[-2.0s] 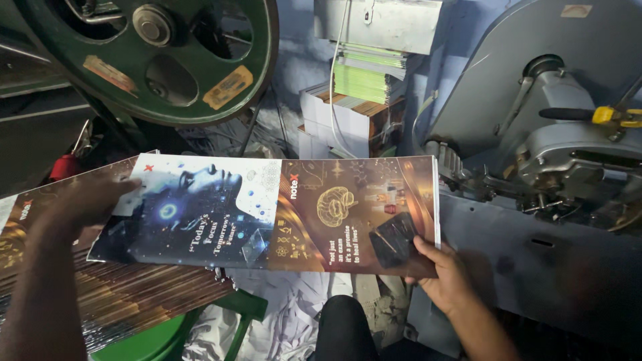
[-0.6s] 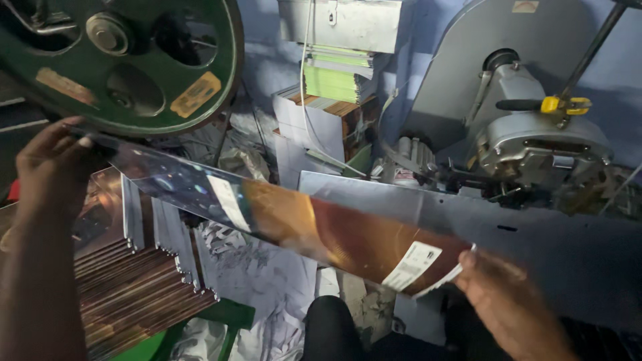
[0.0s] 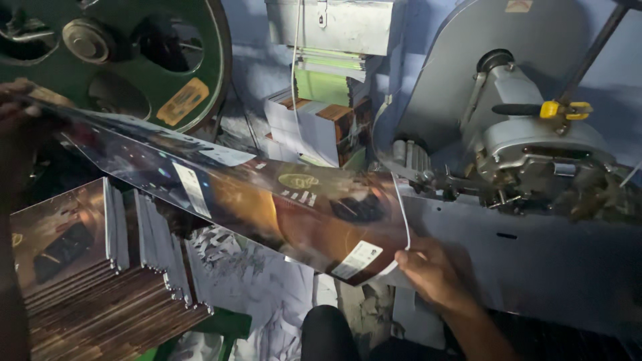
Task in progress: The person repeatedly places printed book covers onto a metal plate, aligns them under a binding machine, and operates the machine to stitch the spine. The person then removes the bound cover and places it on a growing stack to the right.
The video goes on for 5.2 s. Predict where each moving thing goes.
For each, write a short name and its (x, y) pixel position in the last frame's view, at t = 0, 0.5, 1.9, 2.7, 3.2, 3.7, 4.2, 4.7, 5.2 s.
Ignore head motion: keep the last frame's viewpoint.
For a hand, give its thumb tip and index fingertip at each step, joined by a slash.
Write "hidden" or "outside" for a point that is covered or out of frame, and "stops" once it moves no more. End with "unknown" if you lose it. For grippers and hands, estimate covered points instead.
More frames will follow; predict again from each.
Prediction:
long blue and brown printed notebook: (229, 191) (258, 198) (366, 238) (377, 237) (379, 238) (402, 242) (431, 246) (436, 248) (469, 254)
left hand: (37, 113)/(37, 97) (128, 127)/(128, 111) (260, 186)/(261, 169) (267, 187)/(267, 167) (268, 188)/(268, 169) (288, 191)/(285, 174) (312, 193)/(308, 175) (315, 194)/(312, 175) (339, 198)/(337, 178)
right hand: (403, 257)/(385, 247) (409, 217)/(400, 213) (510, 221)/(521, 231) (526, 229)/(525, 211) (530, 229)/(530, 211) (559, 232)/(563, 220) (596, 237)/(593, 217) (589, 235)/(599, 218) (529, 231)/(535, 204)

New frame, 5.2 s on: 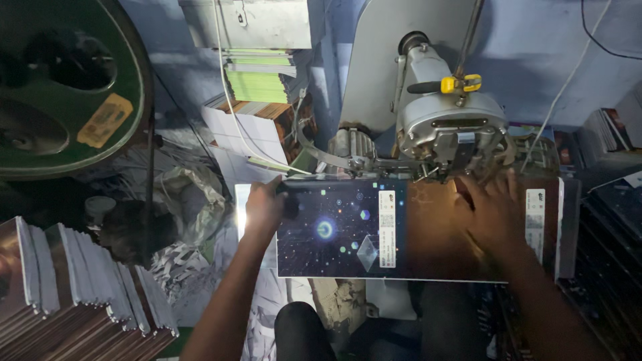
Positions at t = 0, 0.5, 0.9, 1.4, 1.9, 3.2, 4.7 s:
long blue and brown printed notebook: (409, 230) (416, 229) (429, 229) (454, 229) (457, 229) (508, 228) (563, 227)
left hand: (283, 196)/(278, 176) (291, 195)/(285, 174) (301, 196)/(295, 190) (322, 207)/(323, 192) (322, 207)/(326, 192) (370, 211)/(374, 191) (408, 220)/(417, 193)
right hand: (457, 199)/(460, 172) (465, 199)/(470, 174) (449, 196)/(457, 176) (460, 198)/(468, 172) (463, 198)/(471, 172) (468, 197)/(481, 178) (469, 204)/(478, 178)

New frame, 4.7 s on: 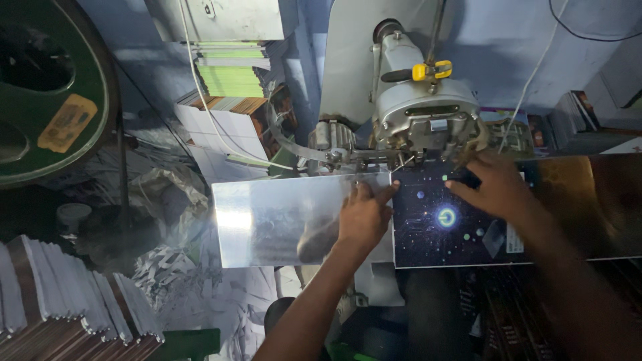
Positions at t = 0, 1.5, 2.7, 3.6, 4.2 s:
long blue and brown printed notebook: (540, 211) outside outside outside outside
left hand: (390, 210)/(398, 183) (388, 223)/(395, 190) (397, 226)/(400, 188) (350, 206)/(347, 204) (313, 204)/(306, 190)
right hand: (451, 190)/(459, 164) outside (592, 217)/(613, 190) (379, 219)/(374, 197) (320, 194)/(310, 167)

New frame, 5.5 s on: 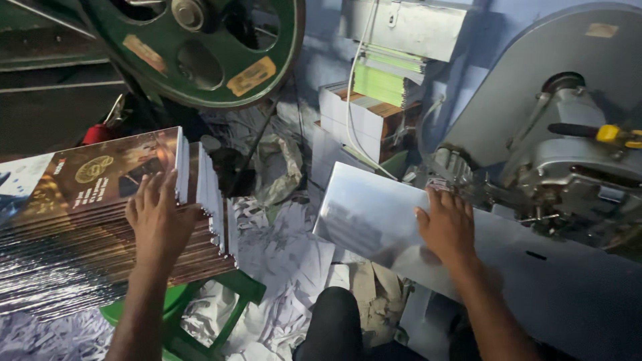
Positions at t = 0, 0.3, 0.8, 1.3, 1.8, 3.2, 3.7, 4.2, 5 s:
long blue and brown printed notebook: (42, 186) (42, 186) (38, 195) (46, 194) (79, 196) (192, 197) (198, 204) (229, 210) (290, 216)
left hand: (199, 209)/(173, 173) (184, 208)/(160, 178) (185, 208)/(162, 191) (173, 212)/(164, 196) (194, 214)/(193, 201) (282, 166)/(274, 155) (284, 170)/(276, 160) (312, 181)/(300, 167) (214, 145)/(187, 151)
right hand: (417, 211)/(429, 187) (416, 214)/(428, 188) (415, 214)/(426, 187) (416, 214)/(428, 189) (374, 206)/(387, 187) (325, 205)/(322, 189) (329, 228)/(323, 215) (361, 239)/(356, 229) (423, 253)/(411, 249)

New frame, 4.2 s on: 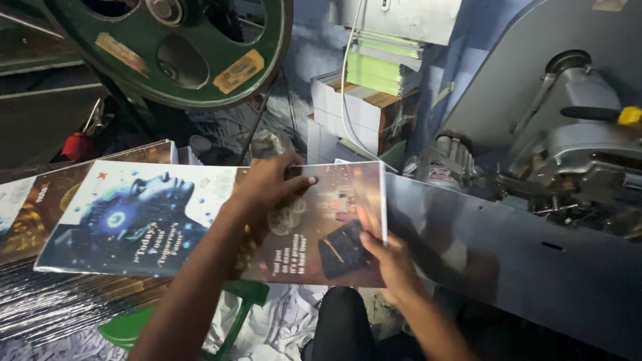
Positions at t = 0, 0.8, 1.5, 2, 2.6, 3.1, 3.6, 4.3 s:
long blue and brown printed notebook: (223, 221) (289, 221) (290, 213) (293, 196) (319, 198) (312, 187) (280, 138) (333, 184)
left hand: (309, 181)/(295, 166) (202, 149)/(173, 156) (171, 167)/(161, 170) (108, 183)/(111, 169) (167, 129)/(164, 113) (166, 92)/(166, 79) (138, 57)/(139, 53) (226, 110)/(227, 101)
right hand: (364, 238)/(358, 227) (429, 247)/(416, 243) (432, 246)/(425, 239) (466, 225)/(441, 224) (485, 248)/(481, 270) (478, 276)/(472, 279) (415, 250)/(429, 266) (462, 216)/(457, 218)

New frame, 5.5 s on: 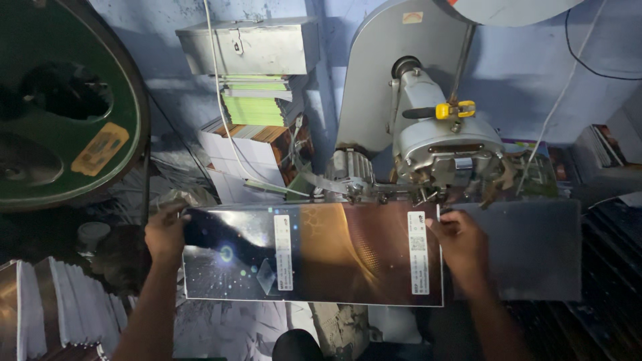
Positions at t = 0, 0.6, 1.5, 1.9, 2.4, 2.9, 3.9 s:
long blue and brown printed notebook: (304, 253) (324, 252) (330, 254) (349, 254) (374, 254) (377, 253) (422, 252)
left hand: (188, 220)/(181, 206) (207, 218)/(197, 207) (212, 220)/(203, 206) (229, 220)/(223, 207) (250, 219)/(245, 207) (254, 219)/(248, 205) (293, 218)/(286, 207)
right hand: (429, 225)/(440, 221) (450, 221)/(457, 199) (458, 226)/(464, 200) (479, 226)/(490, 207) (506, 227)/(514, 199) (506, 231)/(517, 202) (469, 219)/(488, 198)

